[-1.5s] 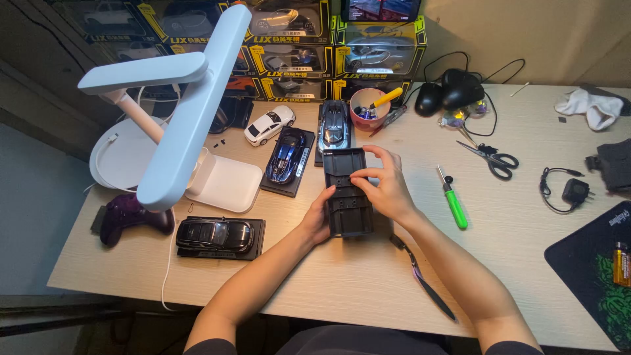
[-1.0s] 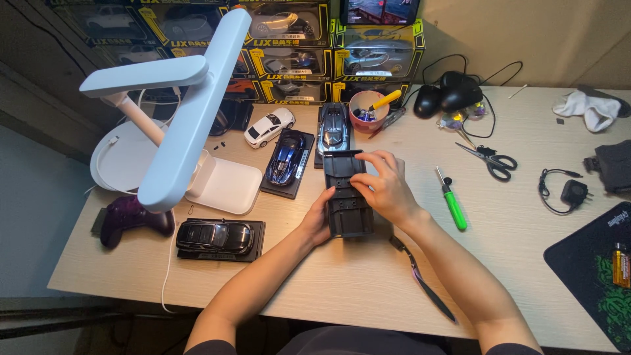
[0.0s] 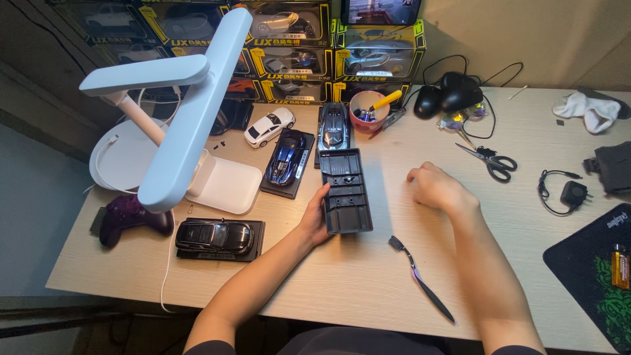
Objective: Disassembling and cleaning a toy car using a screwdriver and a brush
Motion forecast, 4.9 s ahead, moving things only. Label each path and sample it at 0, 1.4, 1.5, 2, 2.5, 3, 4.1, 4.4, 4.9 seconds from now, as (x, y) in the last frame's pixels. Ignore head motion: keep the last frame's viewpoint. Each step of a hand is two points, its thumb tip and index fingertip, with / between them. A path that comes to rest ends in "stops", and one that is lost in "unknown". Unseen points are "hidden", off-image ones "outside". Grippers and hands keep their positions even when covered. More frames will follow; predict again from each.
small black thumb screw: hidden hidden (442, 176) (438, 175) (431, 152) (339, 200) hidden hidden hidden
right hand: (418, 199)/(412, 182) (448, 178)/(444, 177) (448, 178)/(444, 176) (449, 182)/(437, 171) (433, 158)/(432, 146) (346, 200)/(341, 199) (343, 202)/(352, 208) (342, 206)/(347, 207) (342, 201)/(341, 199)

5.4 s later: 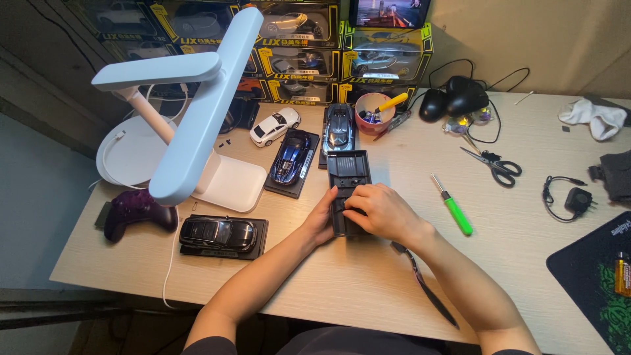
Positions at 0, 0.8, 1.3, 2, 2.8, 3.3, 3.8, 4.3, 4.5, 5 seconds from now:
right hand: (345, 211)/(348, 208) (346, 200)/(351, 200) (344, 204)/(349, 199) (350, 205)/(348, 201) (354, 208)/(349, 203) (345, 202)/(362, 212) (350, 209)/(353, 205) (346, 210)/(349, 204) (352, 213)/(352, 206) (345, 202)/(362, 214)

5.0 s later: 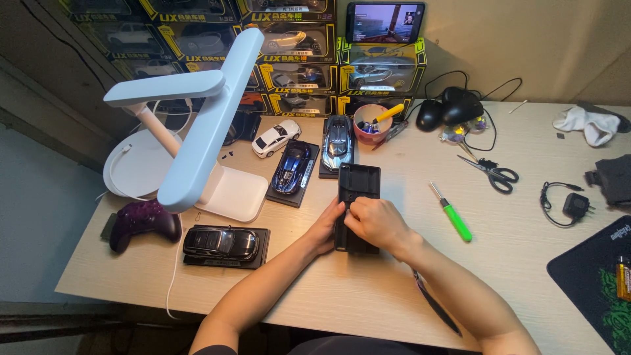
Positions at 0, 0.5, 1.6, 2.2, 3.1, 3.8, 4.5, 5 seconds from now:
left hand: (344, 201)/(351, 190) (340, 199)/(352, 192) (345, 201)/(352, 191) (342, 199)/(354, 193) (340, 198)/(358, 199) (339, 195)/(361, 198) (344, 201)/(353, 191) (342, 200)/(354, 193)
right hand: (344, 210)/(361, 222) (344, 217)/(353, 212) (344, 214)/(362, 222) (350, 219)/(354, 214) (343, 217)/(354, 211) (362, 198)/(362, 196) (362, 197)/(370, 197) (367, 202)/(367, 196)

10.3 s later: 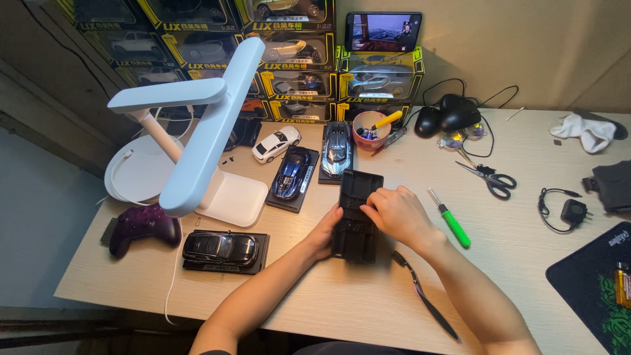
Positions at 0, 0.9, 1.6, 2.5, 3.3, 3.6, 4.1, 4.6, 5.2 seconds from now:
left hand: (344, 207)/(354, 196) (342, 206)/(353, 197) (343, 208)/(352, 196) (345, 208)/(355, 196) (345, 208)/(354, 197) (346, 209)/(355, 198) (345, 208)/(356, 197) (341, 205)/(363, 209) (341, 204)/(361, 205)

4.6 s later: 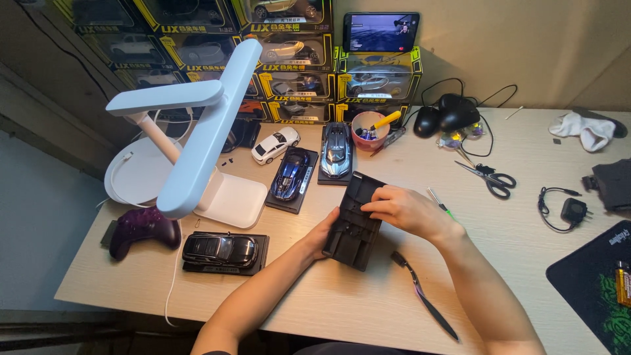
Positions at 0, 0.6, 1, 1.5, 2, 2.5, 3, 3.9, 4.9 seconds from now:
black plastic model car display base: (355, 221) (357, 217) (357, 217) (358, 217) (359, 217) (359, 217) (358, 215) (337, 204) (333, 202)
small black thumb screw: (346, 229) (348, 225) (349, 226) (350, 226) (351, 226) (352, 226) (350, 224) (330, 212) (326, 211)
left hand: (340, 206)/(363, 209) (340, 205)/(360, 206) (342, 205)/(357, 199) (337, 201)/(366, 210) (338, 202)/(366, 211) (338, 204)/(359, 202) (343, 210)/(353, 198) (310, 188)/(353, 193) (312, 188)/(353, 193)
right hand: (369, 214)/(369, 211) (362, 209)/(376, 207) (362, 206)/(374, 205) (364, 209)/(373, 207) (366, 208)/(376, 207) (369, 209)/(377, 207) (363, 204)/(377, 207) (520, 302)/(543, 324) outside

